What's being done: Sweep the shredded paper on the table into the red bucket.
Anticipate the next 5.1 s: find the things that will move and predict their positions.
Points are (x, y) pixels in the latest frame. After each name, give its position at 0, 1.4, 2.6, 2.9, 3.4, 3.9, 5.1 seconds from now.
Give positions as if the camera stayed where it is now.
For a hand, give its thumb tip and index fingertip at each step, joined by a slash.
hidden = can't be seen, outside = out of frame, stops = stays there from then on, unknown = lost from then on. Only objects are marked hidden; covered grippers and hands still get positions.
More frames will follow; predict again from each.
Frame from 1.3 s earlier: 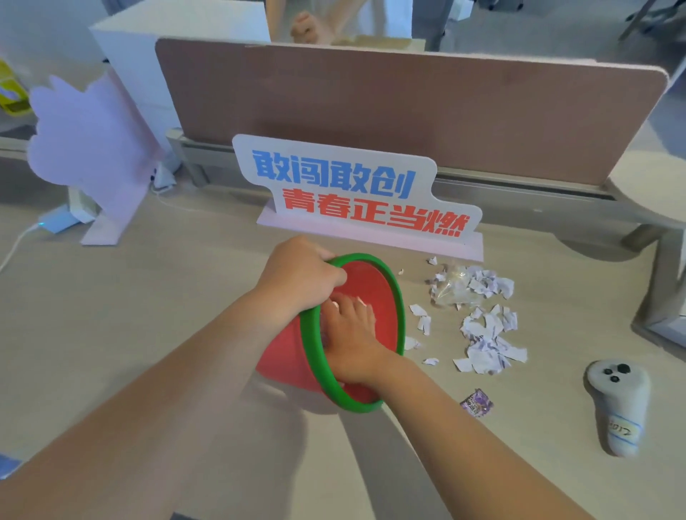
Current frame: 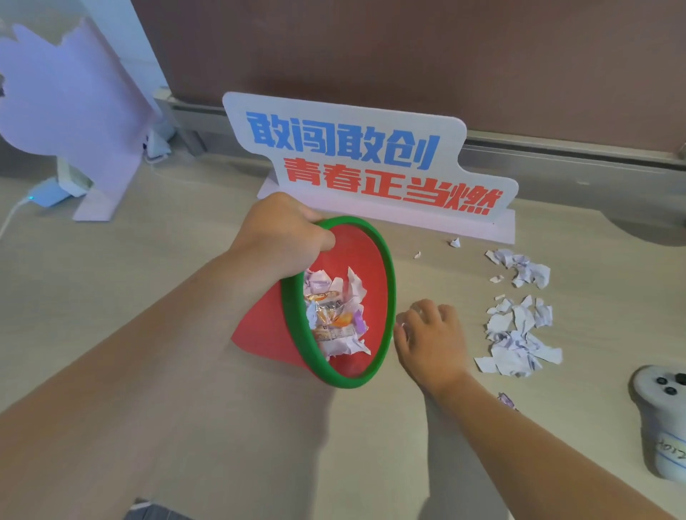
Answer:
red bucket with green rim: (319, 303) (378, 312) (372, 288) (364, 291) (367, 301) (365, 293) (348, 294)
shredded white paper: (517, 332) (517, 332) (476, 285) (367, 267) (398, 300) (397, 297) (368, 263)
clear plastic wrapper: hidden (411, 292) (403, 258) (404, 261) (406, 267) (408, 266) (371, 245)
purple candy wrapper: (506, 401) (506, 401) (506, 401) (506, 401) (506, 401) hidden (362, 341)
left hand: (326, 240)/(339, 237) (401, 252)/(403, 251) (385, 225)/(393, 225) (378, 231)/(386, 232) (387, 240)/(389, 241) (378, 237)/(394, 222) (366, 229)/(372, 219)
right hand: (402, 322)/(403, 328) (466, 380)/(534, 357) (479, 282)/(478, 297) (345, 259)/(362, 253) (532, 319)/(529, 307) (462, 340)/(476, 330) (362, 240)/(336, 258)

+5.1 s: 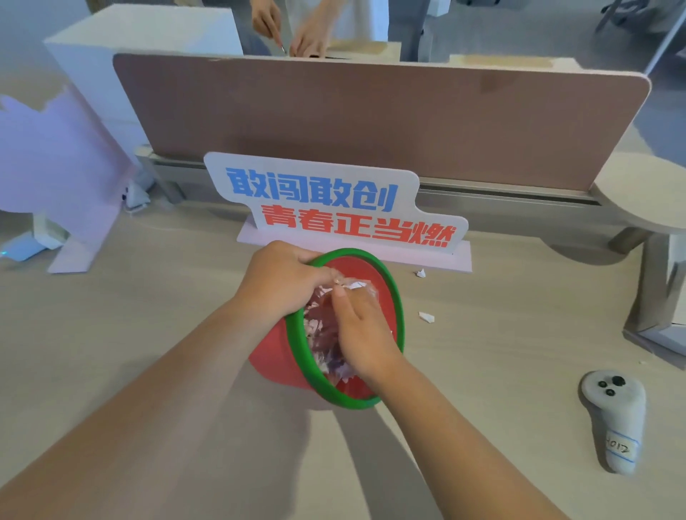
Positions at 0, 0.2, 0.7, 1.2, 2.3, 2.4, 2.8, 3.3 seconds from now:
red bucket with green rim: (327, 329) (314, 319) (264, 300) (260, 304) (196, 318) stops
shredded white paper: (343, 300) (343, 318) (297, 301) (294, 302) (219, 325) stops
clear plastic wrapper: (345, 285) (340, 282) (291, 268) (288, 268) (221, 282) stops
purple candy wrapper: (342, 371) (327, 369) (274, 346) (274, 349) (232, 362) stops
left hand: (339, 270)/(344, 262) (310, 260)/(312, 261) (271, 247)/(274, 248) (266, 249)/(270, 251) (194, 268)/(196, 270) (193, 268)/(198, 268) (197, 267)/(198, 265) (200, 266)/(206, 262)
right hand: (336, 281)/(315, 297) (410, 289)/(395, 284) (381, 283)/(395, 263) (377, 287)/(393, 310) (318, 368)/(333, 364) (316, 375)/(329, 372) (330, 359)/(332, 372) (280, 301)/(275, 297)

